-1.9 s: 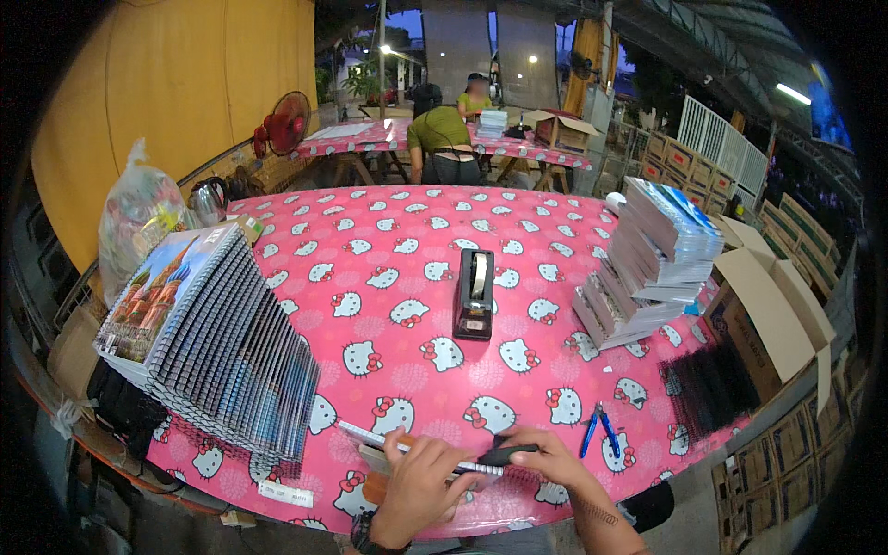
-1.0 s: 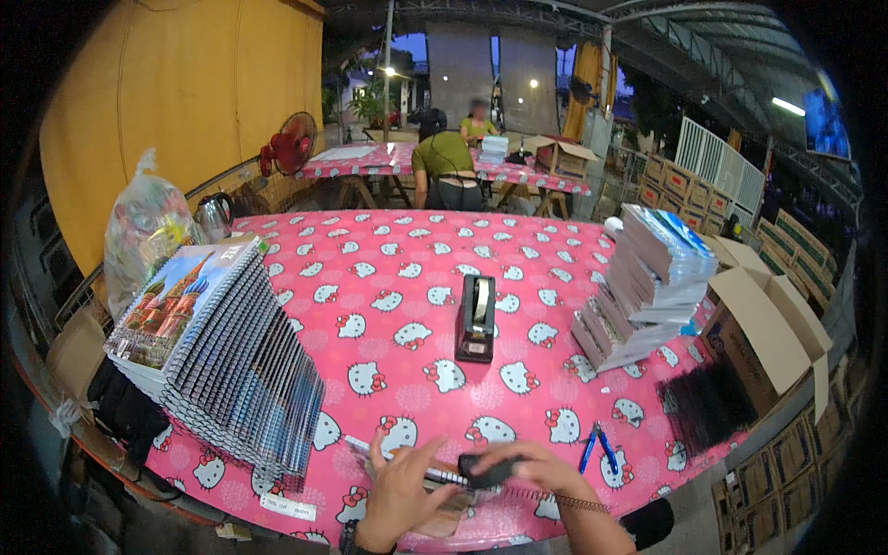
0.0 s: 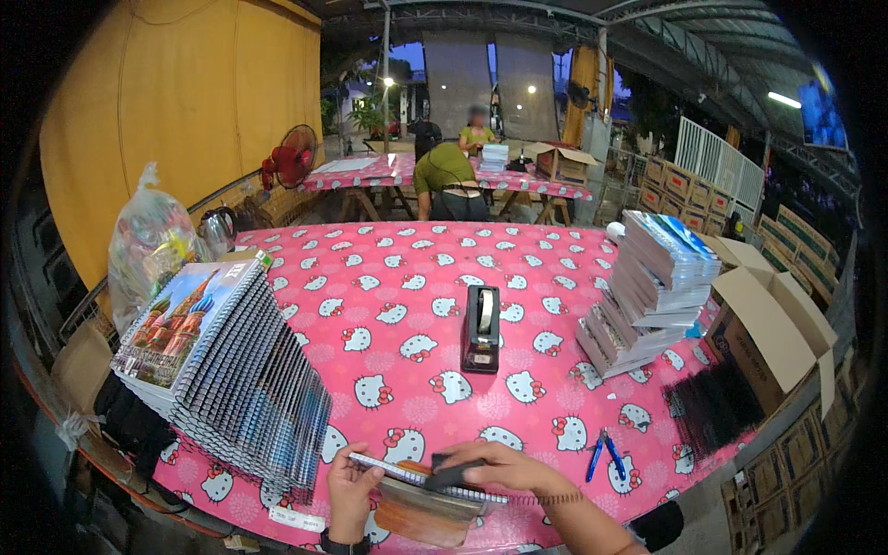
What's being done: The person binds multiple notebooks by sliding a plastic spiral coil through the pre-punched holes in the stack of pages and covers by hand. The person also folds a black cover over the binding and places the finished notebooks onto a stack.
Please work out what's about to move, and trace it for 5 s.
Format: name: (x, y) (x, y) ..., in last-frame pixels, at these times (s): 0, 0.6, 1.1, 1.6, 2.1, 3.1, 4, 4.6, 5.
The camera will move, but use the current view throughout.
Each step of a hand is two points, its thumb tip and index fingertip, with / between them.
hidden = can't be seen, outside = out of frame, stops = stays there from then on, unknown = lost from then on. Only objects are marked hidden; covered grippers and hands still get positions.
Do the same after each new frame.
notebook with cathedral cover: (427, 481) (433, 480) (447, 481) (443, 483) (485, 479) (467, 502) (180, 317) (191, 306) (191, 306)
black spiral coil: (493, 495) (474, 484) (469, 481) (454, 481) (490, 473) (467, 480) (235, 329) hidden hidden
black curved pad: (452, 473) (432, 452) (428, 442) (447, 442) (491, 444) stops
left hand: (383, 469)/(363, 443) (379, 463)/(363, 440) (374, 461)/(370, 441) (367, 457)/(367, 442) (472, 474)/(475, 460) (455, 481)/(438, 445) (103, 326)/(138, 323) (147, 537)/(151, 489) (408, 502)/(393, 442)
right hand: (473, 471)/(451, 459) (447, 459)/(429, 452) (435, 448)/(425, 437) (444, 453)/(446, 429) (488, 489)/(490, 461) (510, 479)/(515, 464) (265, 245)/(255, 248) (479, 437)/(474, 430) (554, 461)/(566, 470)

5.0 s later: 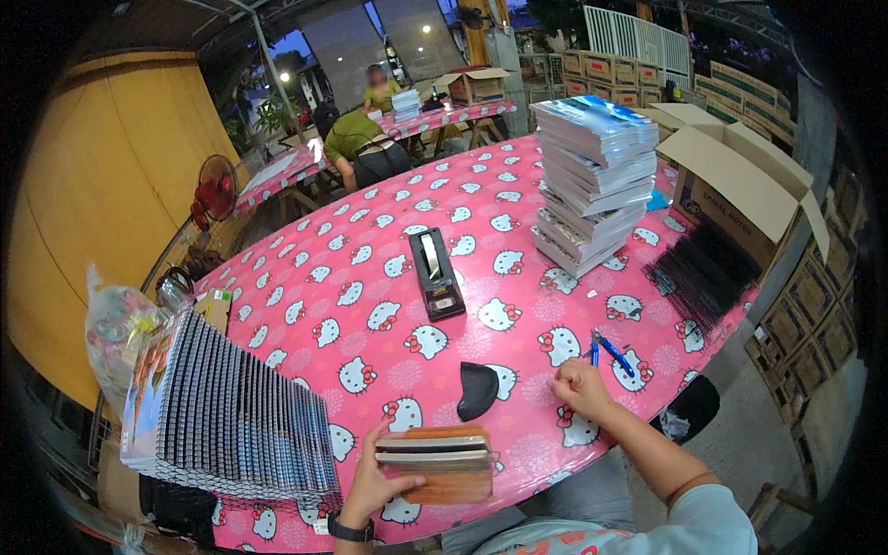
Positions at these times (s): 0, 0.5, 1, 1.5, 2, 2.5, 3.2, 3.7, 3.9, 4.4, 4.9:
wooden binding holder: (438, 465) (467, 467) stops
black tape dispenser: (436, 275) (436, 275) (474, 266) (500, 252) (498, 227) stops
batch of unbound blue notebooks: (597, 125) (597, 125) (597, 125) (597, 125) (597, 125) (586, 139) (506, 284) (509, 282) (517, 279) (520, 277) (508, 282)
left hand: (421, 474)/(384, 421) (431, 319)/(415, 294) (486, 298)/(469, 289) (519, 279)/(501, 270) (523, 153)/(504, 165) (539, 127)/(544, 135) (478, 316)/(472, 288) (481, 281)/(453, 258) (504, 285)/(483, 248) (494, 258)/(452, 228) (441, 259)/(466, 258)
right hand: (551, 383)/(566, 388) (626, 355)/(627, 343) (620, 364)/(620, 353) (615, 369)/(616, 360) (660, 140)/(653, 137) (654, 142)/(637, 152) (552, 298)/(553, 260) (539, 296)/(532, 287) (548, 297)/(543, 273) (550, 285)/(554, 258) (553, 284)/(544, 269)

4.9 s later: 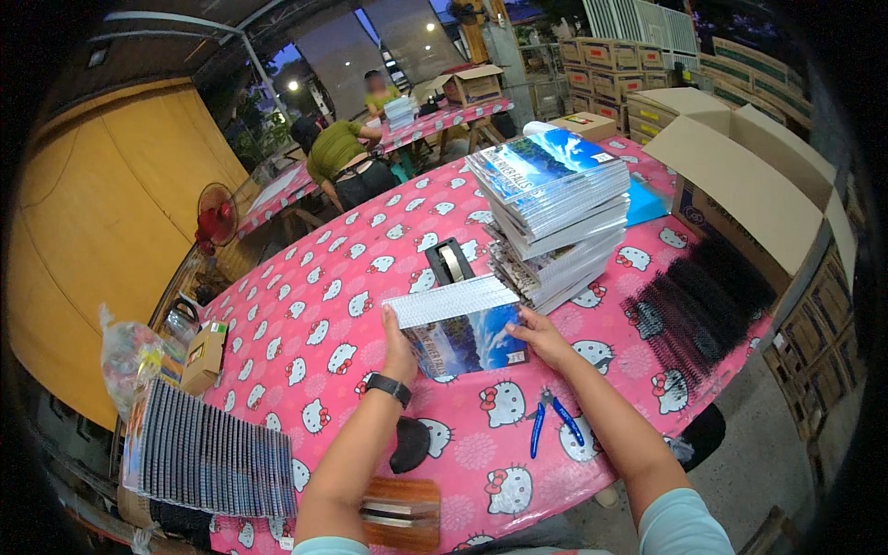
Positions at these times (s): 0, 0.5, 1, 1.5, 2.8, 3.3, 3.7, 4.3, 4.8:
batch of unbound blue notebooks: (457, 327) (440, 299) stops
batch of unbound blue notebooks: (549, 175) (550, 176) (529, 202) (462, 352) (456, 361) stops
single unbound blue notebook: hidden hidden hidden hidden hidden hidden hidden (451, 379) (392, 404)
left hand: (384, 306)/(416, 300) (426, 232)/(418, 216) (450, 193)/(458, 189) (418, 394)/(418, 345) (427, 382)/(412, 324) (382, 321)/(418, 314) (334, 325)/(353, 315) (392, 505)/(360, 470) (345, 481)/(300, 450)
right hand: (506, 328)/(502, 307) (617, 194)/(624, 174) (602, 255)/(596, 237) (515, 373)/(527, 303) (495, 370)/(518, 311) (494, 367)/(502, 331) (529, 394)/(551, 344) (483, 366)/(471, 339) (426, 398)/(414, 392)

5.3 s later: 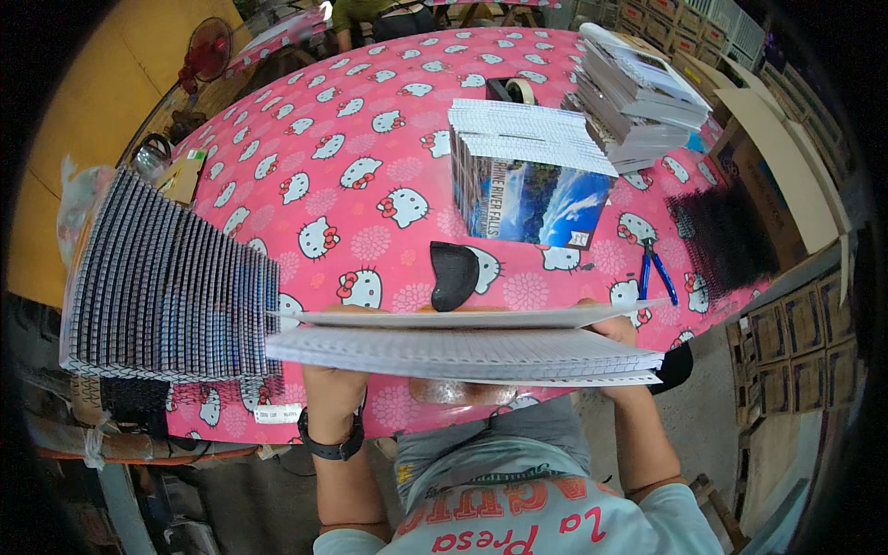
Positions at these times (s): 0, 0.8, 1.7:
single unbound blue notebook: (465, 347) (445, 336) (474, 317)
left hand: (379, 345)/(362, 311) (349, 310)/(354, 296) (389, 276)/(409, 260)
right hand: (563, 352)/(560, 319) (528, 319)/(508, 306) (692, 237)/(694, 234)

